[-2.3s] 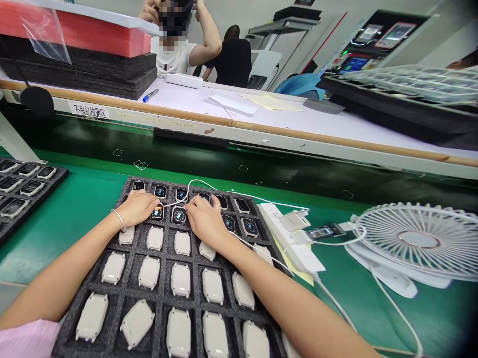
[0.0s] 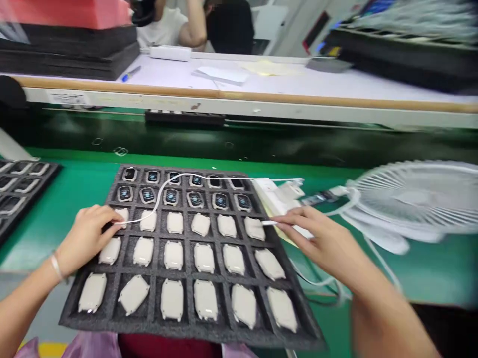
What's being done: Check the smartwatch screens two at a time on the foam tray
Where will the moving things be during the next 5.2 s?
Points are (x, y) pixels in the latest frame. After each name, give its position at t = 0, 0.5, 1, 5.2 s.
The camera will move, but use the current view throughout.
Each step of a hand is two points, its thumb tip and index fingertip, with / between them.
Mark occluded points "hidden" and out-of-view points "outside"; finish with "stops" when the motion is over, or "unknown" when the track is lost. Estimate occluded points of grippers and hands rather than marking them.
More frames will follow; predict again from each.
white magnetic charging cable: (300, 231) (326, 300) (308, 281) (330, 272)
smartwatch with white back: (121, 217) (119, 203) (119, 216) (121, 217)
left hand: (124, 226)/(122, 226) (113, 200)/(114, 201) (118, 208)/(121, 212) (126, 209)/(122, 208)
right hand: (278, 225)/(271, 225) (275, 232)/(260, 229) (266, 220)/(253, 221) (267, 225)/(254, 222)

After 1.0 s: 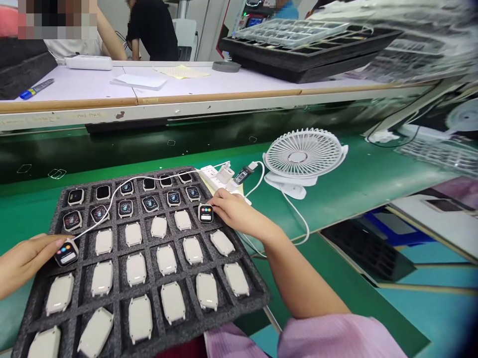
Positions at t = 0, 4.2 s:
white magnetic charging cable: (252, 247) (262, 234)

